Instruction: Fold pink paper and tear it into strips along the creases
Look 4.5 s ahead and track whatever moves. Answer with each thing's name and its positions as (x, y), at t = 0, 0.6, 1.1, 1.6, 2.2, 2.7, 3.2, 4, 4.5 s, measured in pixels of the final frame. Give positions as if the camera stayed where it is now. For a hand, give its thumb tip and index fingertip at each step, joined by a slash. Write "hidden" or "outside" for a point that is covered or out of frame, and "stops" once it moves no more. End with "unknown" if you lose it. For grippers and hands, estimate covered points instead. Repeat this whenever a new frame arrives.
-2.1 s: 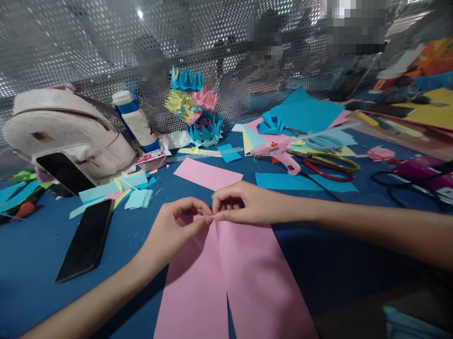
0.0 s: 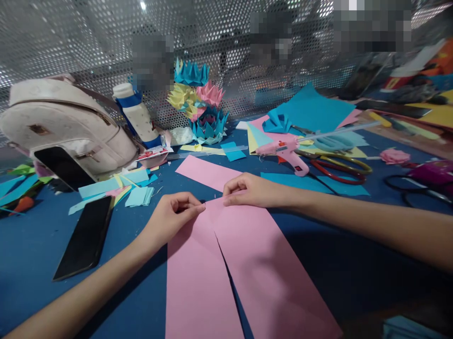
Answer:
pink paper strip: (198, 273) (199, 270) (201, 267) (199, 249) (197, 245) (193, 233) (196, 234) (195, 235) (200, 184)
pink paper strip: (265, 268) (267, 264) (269, 263) (261, 246) (257, 242) (248, 226) (245, 226) (252, 217) (249, 190)
left hand: (207, 205)/(200, 214) (203, 205)/(196, 219) (202, 205)/(196, 219) (189, 196)/(180, 203) (186, 194)/(178, 202) (179, 186)/(172, 193) (177, 187)/(170, 195) (181, 186)/(179, 191) (164, 172)/(163, 166)
right hand: (222, 205)/(229, 207) (222, 202)/(228, 204) (221, 202)/(229, 204) (226, 187)/(233, 187) (226, 183)/(232, 184) (228, 178)/(239, 176) (227, 177)/(240, 175) (230, 170)/(223, 170) (222, 182)/(231, 184)

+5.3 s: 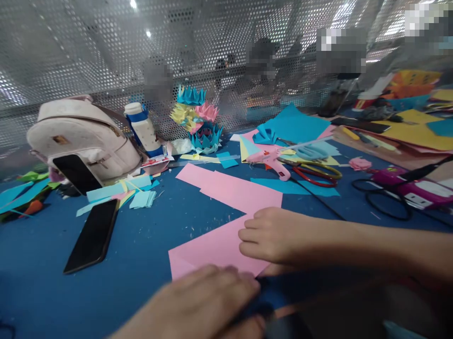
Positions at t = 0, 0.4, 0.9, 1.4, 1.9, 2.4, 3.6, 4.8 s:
pink paper strip: (216, 250) (213, 248) (211, 245) (215, 241) (218, 240) (218, 240) (218, 240) (220, 237)
left hand: (230, 315)/(258, 293) (232, 322)/(246, 291) (241, 306)/(246, 257) (221, 263)/(236, 247) (221, 259)/(236, 246) (220, 260)/(236, 246) (222, 264)/(235, 247) (193, 260)/(212, 254)
right hand: (255, 266)/(255, 254) (256, 243)/(263, 249) (237, 224)/(249, 227) (247, 220)/(253, 218) (240, 217)/(251, 220) (240, 217)/(251, 221) (244, 214)/(251, 216) (243, 213)/(248, 216)

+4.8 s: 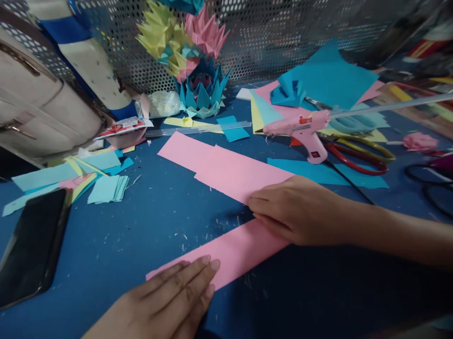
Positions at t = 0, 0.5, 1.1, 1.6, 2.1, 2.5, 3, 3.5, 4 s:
pink paper strip: (226, 255) (218, 265) (227, 260) (238, 248) (253, 240) (250, 241) (230, 265) (228, 276) (219, 308)
left hand: (187, 305)/(216, 285) outside/(168, 333) (176, 309)/(217, 292) (220, 279)/(257, 264) (261, 266)/(284, 253) (259, 281)/(285, 258) outside/(200, 312) outside/(186, 332) (288, 260)/(261, 232)
right hand: (259, 214)/(265, 218) (262, 214)/(271, 222) (263, 212)/(266, 220) (260, 216)/(263, 219) (264, 217)/(261, 219) (262, 217)/(263, 219) (262, 217)/(267, 221) (264, 220)/(277, 225) unknown

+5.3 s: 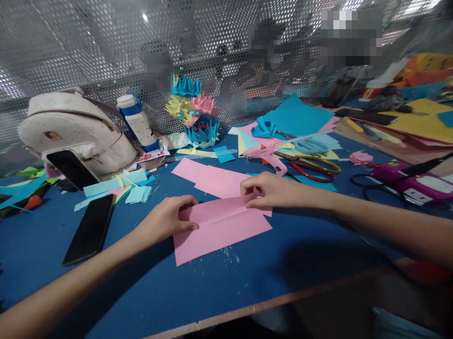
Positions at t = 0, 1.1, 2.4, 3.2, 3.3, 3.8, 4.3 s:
pink paper strip: (221, 225) (218, 238) (218, 236) (216, 235) (217, 234) (210, 235) (219, 237)
left hand: (198, 225)/(197, 213) (188, 255)/(207, 241) (221, 318)/(232, 256) (210, 314)/(225, 255) (212, 314)/(226, 254) (209, 313)/(225, 256) (208, 304)/(224, 250)
right hand: (248, 205)/(250, 203) (246, 244)/(223, 237) (242, 255)/(221, 228) (245, 257)/(215, 228) (244, 257)/(215, 228) (213, 243)/(197, 230) (185, 244)/(172, 235)

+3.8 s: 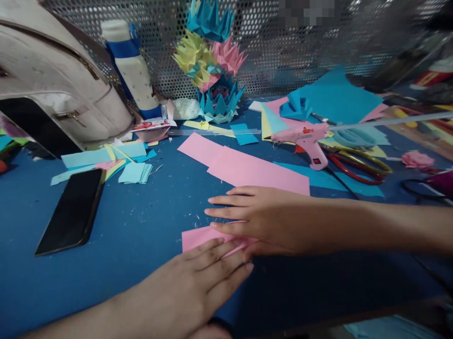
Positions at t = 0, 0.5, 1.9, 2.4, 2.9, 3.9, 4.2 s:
pink paper strip: (234, 240) (250, 248) (249, 243) (243, 249) (266, 231) (258, 223) (263, 217)
left hand: outside/(253, 270) outside/(254, 265) (221, 239)/(239, 235) (263, 223)/(264, 229) (209, 217)/(204, 230) (247, 222)/(234, 231) (234, 230)/(215, 247)
right hand: (239, 254)/(214, 231) (200, 249)/(181, 233) (281, 235)/(288, 220) (282, 221)/(280, 229) (307, 213)/(312, 221) (274, 208)/(265, 217) (316, 184)/(303, 190)

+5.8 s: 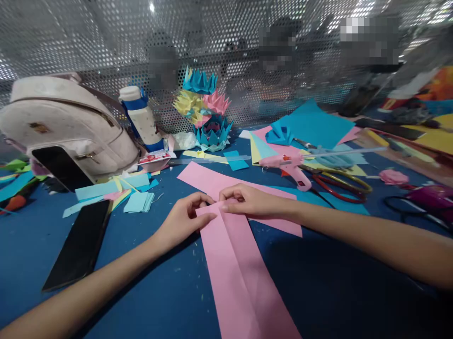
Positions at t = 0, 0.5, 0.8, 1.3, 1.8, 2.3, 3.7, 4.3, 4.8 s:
pink paper strip: (237, 268) (234, 261) (235, 265) (234, 262) (239, 258) (227, 248) (220, 230) (214, 220) (216, 211)
left hand: (218, 215)/(216, 207) (219, 212)/(216, 214) (221, 213)/(215, 225) (219, 211)/(214, 221) (217, 213)/(205, 223) (212, 207)/(200, 213) (208, 201)/(204, 202) stops
right hand: (219, 210)/(229, 213) (220, 212)/(228, 217) (221, 215)/(228, 220) (219, 214)/(229, 218) (222, 212)/(231, 213) (222, 207)/(232, 202) (222, 196)/(230, 194) (222, 201)/(231, 197) (222, 200)/(225, 196)

